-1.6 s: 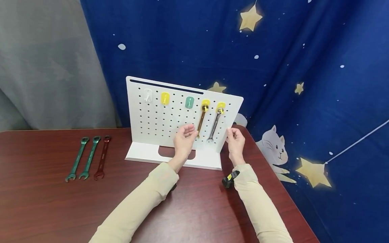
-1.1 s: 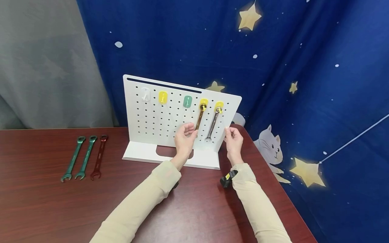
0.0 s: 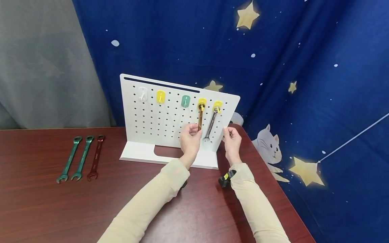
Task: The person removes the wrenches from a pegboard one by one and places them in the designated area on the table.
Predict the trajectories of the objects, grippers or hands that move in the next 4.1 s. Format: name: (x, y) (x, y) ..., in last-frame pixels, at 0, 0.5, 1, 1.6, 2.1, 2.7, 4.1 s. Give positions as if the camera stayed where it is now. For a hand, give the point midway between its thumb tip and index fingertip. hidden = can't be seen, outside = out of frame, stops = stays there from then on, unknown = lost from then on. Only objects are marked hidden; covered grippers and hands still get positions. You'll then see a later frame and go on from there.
gold wrench: (200, 121) (201, 121) (202, 122) (202, 126) (200, 131) (201, 132) (155, 145)
left hand: (196, 128) (197, 129) (199, 131) (198, 134) (197, 138) (197, 138) (151, 150)

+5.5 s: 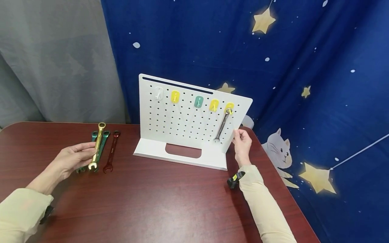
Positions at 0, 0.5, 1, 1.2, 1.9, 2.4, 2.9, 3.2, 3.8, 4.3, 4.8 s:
gold wrench: (97, 145) (84, 146) (83, 148) (82, 148) (82, 149) (81, 148) (92, 151) stops
left hand: (92, 149) (79, 150) (73, 151) (72, 152) (70, 155) (69, 155) (70, 149) (87, 139) (139, 137) (175, 138) (195, 138)

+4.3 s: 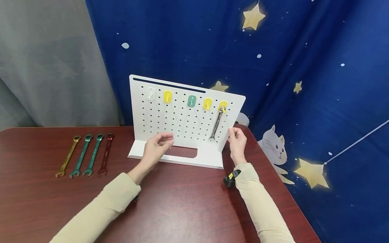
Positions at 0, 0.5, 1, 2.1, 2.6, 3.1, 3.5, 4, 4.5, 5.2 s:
silver wrench: (217, 124) (217, 124) (217, 124) (217, 124) (217, 123) (218, 123) (218, 124) (220, 124) (221, 126) (221, 132)
left hand: (169, 139) (189, 138) (198, 135) (209, 130) (210, 129) (213, 129) (213, 130) (215, 129) (217, 131) (217, 136)

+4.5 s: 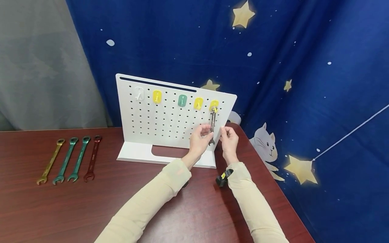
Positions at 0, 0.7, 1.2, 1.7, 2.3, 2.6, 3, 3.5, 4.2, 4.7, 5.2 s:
silver wrench: (213, 126) (213, 132) (212, 137) (214, 138) (212, 137) (205, 137) (193, 139) (173, 145) (142, 151) (118, 152) (97, 151)
left hand: (209, 130) (209, 136) (208, 140) (210, 139) (208, 140) (201, 141) (188, 144) (168, 149) (137, 155) (112, 155) (88, 155)

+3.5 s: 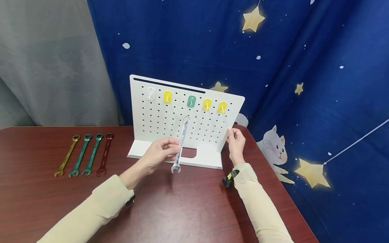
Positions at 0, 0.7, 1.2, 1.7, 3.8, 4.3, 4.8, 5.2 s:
silver wrench: (181, 144) (151, 149) (129, 149) (109, 147) (54, 155) stops
left hand: (177, 147) (147, 152) (124, 151) (102, 150) (47, 155) unknown

